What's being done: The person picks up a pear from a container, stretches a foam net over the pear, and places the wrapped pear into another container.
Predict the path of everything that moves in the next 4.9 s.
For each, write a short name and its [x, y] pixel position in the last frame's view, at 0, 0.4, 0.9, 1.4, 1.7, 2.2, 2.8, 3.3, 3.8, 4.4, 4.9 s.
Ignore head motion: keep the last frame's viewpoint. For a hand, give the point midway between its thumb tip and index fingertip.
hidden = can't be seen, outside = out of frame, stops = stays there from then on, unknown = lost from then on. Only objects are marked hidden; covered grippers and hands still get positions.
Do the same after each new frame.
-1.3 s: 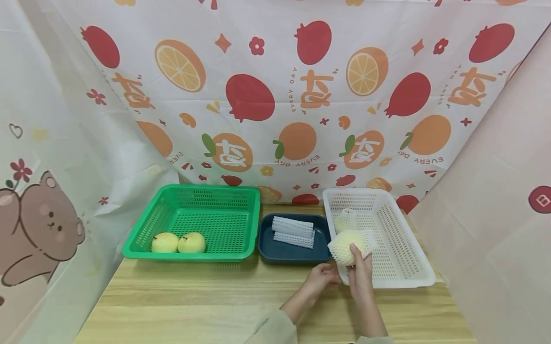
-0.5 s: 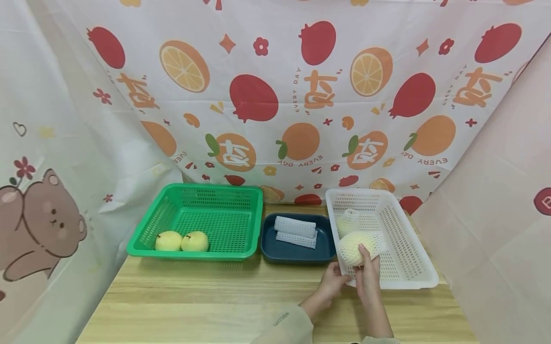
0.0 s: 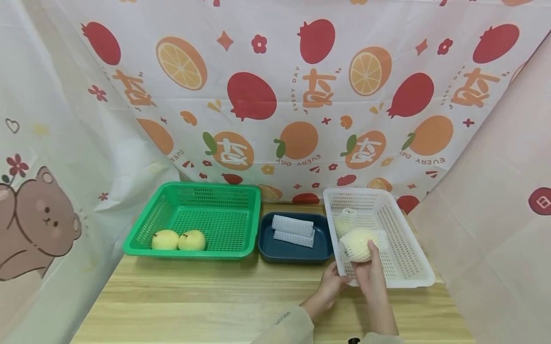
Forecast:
yellow pear in white foam net: [361, 244] [371, 228] [359, 223] [348, 238] [348, 239] [349, 249] [350, 250] stops
left hand: [335, 271] [334, 271] [334, 270] [334, 271] [334, 271] [333, 271] [333, 271] [333, 271] [333, 271] [333, 272] [317, 271]
right hand: [356, 237] [366, 224] [343, 222] [333, 239] [334, 240] [338, 247] [335, 250] [338, 249] [345, 244] [345, 240] [323, 245]

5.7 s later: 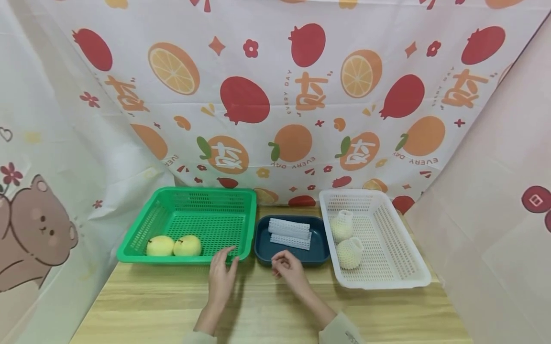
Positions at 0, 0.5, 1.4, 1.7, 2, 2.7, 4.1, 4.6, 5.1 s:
yellow pear: [188, 247] [188, 247] [188, 247] [195, 242] [196, 242] [207, 245] [213, 245] [212, 237] [217, 232]
left hand: [223, 255] [219, 254] [169, 242] [178, 237] [179, 235] [191, 236] [201, 243] [201, 235] [204, 228]
right hand: [258, 262] [233, 251] stops

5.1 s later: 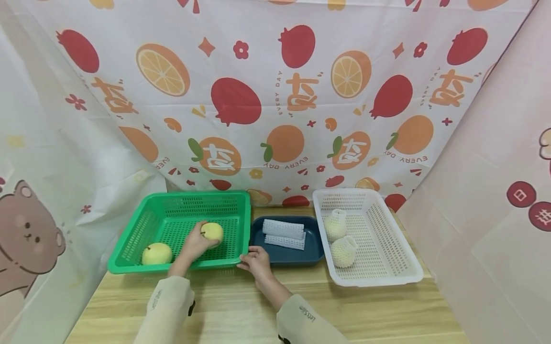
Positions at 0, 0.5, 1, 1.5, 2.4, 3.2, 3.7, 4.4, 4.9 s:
yellow pear: [211, 234] [230, 225] [253, 243] [267, 266] [277, 296] [284, 297] stops
left hand: [197, 231] [216, 222] [241, 240] [255, 264] [262, 298] [268, 301] [268, 299] [243, 270] [243, 251]
right hand: [228, 253] [226, 254] [251, 251] [257, 267] [264, 297] [267, 299] [269, 299] [286, 290] [278, 264]

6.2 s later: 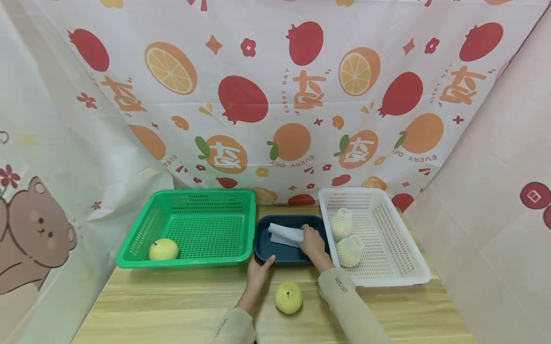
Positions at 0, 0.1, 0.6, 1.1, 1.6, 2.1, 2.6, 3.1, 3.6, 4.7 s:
white foam net sleeve: [287, 232] [287, 231] [290, 224] [290, 226] [290, 232] [286, 239] [292, 248] [289, 249] [290, 265] [288, 293]
left hand: [248, 251] [248, 251] [249, 251] [249, 249] [252, 261] [263, 257] [267, 254] [262, 249] [268, 253] [262, 280]
right hand: [285, 237] [286, 238] [289, 234] [287, 238] [285, 246] [279, 255] [279, 261] [279, 261] [284, 257] [284, 278]

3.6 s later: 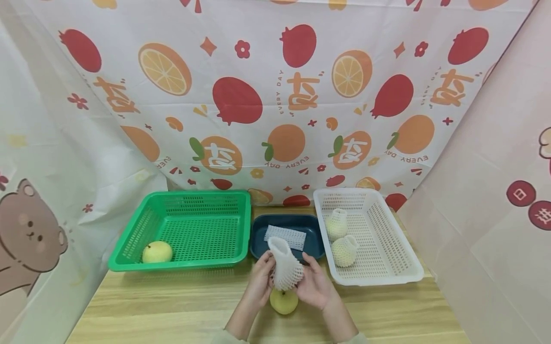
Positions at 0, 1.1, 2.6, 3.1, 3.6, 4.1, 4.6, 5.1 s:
yellow pear: [283, 299] [283, 299] [283, 299] [285, 297] [286, 297] [282, 290] [281, 264] [283, 262]
white foam net sleeve: [285, 265] [283, 294] [284, 298] [286, 297] [286, 297] [282, 290] [281, 262] [283, 258]
left hand: [263, 254] [257, 281] [253, 289] [268, 289] [272, 293] [266, 291] [265, 263] [269, 261]
right hand: [280, 257] [279, 278] [283, 287] [282, 288] [283, 287] [281, 283] [282, 265] [284, 260]

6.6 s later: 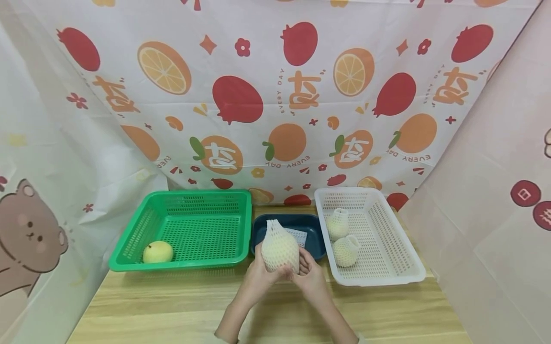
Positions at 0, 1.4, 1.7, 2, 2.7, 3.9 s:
yellow pear: [280, 252] [293, 243] [296, 246] [290, 251] [287, 253] [279, 248]
white foam net sleeve: [280, 248] [293, 241] [296, 244] [290, 248] [288, 250] [279, 246]
left hand: [262, 252] [267, 240] [266, 243] [269, 247] [272, 255] [263, 245]
right hand: [276, 258] [285, 243] [286, 244] [286, 241] [278, 252] [281, 249]

